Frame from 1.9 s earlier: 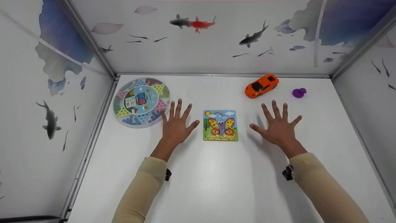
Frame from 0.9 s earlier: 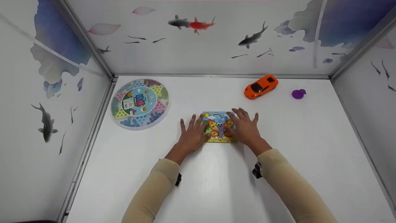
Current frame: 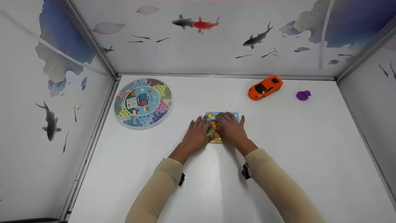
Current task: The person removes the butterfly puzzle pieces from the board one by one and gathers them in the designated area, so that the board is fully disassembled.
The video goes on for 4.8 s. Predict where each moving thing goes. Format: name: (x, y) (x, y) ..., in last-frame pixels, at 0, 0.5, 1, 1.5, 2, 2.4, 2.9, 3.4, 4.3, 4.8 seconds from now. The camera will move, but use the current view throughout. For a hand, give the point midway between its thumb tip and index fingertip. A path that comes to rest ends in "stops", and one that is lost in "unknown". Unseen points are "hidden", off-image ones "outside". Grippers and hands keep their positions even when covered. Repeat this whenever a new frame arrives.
puzzle piece with yellow sun: (212, 117) (212, 117) (209, 117) (210, 117) (210, 116) (210, 117) (211, 116) (211, 117) (241, 118) (249, 118)
right hand: (219, 123) (215, 122) (214, 122) (215, 121) (215, 120) (214, 120) (214, 120) (213, 118) (239, 121) (249, 122)

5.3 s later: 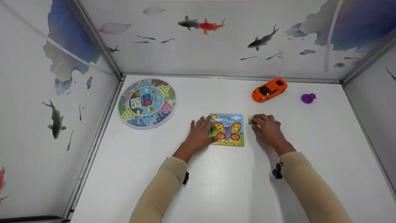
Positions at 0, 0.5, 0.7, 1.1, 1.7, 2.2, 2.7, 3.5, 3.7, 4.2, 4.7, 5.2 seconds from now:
puzzle piece with rainbow: (226, 118) (226, 118) (226, 118) (226, 118) (226, 118) (226, 118) (224, 118) (224, 119) (224, 119) (224, 119) (232, 118) (245, 119)
right hand: (253, 124) (253, 124) (251, 124) (239, 124) (229, 122) (226, 121) (226, 121) (226, 121) (226, 121) (225, 122) (232, 122) (245, 122)

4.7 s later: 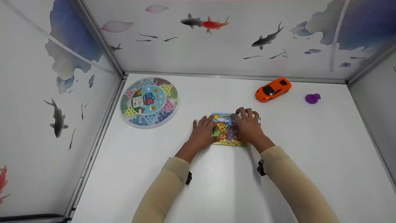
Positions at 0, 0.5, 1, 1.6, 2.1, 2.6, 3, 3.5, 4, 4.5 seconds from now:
puzzle piece with rainbow: (235, 118) (248, 119) (264, 121) (267, 122) stops
right hand: (235, 122) (248, 122) (265, 123) (268, 123) (267, 122) (266, 121) (256, 121) (245, 122) (242, 120) (239, 121)

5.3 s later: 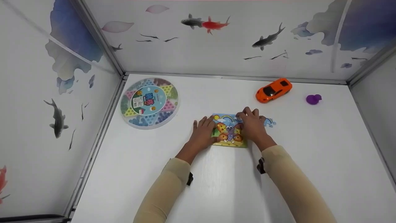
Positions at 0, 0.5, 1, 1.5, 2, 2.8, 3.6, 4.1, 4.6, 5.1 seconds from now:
puzzle piece with white cloud: (239, 120) (239, 119) (239, 119) (240, 119) (240, 118) (242, 119) (248, 119) (264, 119) (278, 120) (280, 122)
right hand: (238, 122) (239, 122) (237, 124) (236, 127) (238, 127) (240, 127) (246, 125) (263, 125) (277, 126) (281, 128)

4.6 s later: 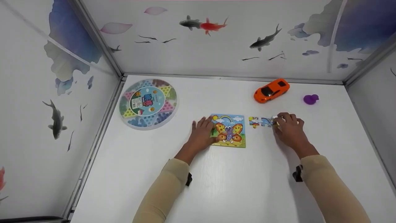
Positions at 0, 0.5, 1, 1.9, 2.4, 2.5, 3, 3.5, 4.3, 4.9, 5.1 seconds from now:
right hand: (275, 126) (279, 127) (278, 128) (277, 127) (269, 125) (263, 125) (234, 128) (222, 130) (217, 129) stops

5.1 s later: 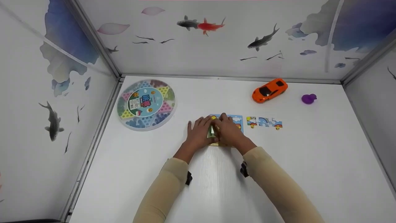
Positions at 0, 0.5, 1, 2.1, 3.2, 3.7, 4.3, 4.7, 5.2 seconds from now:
puzzle piece with green tree: (213, 130) (213, 130) (214, 130) (222, 129) (248, 131) (253, 133) stops
right hand: (216, 130) (215, 130) (216, 131) (225, 130) (248, 133) (253, 136) stops

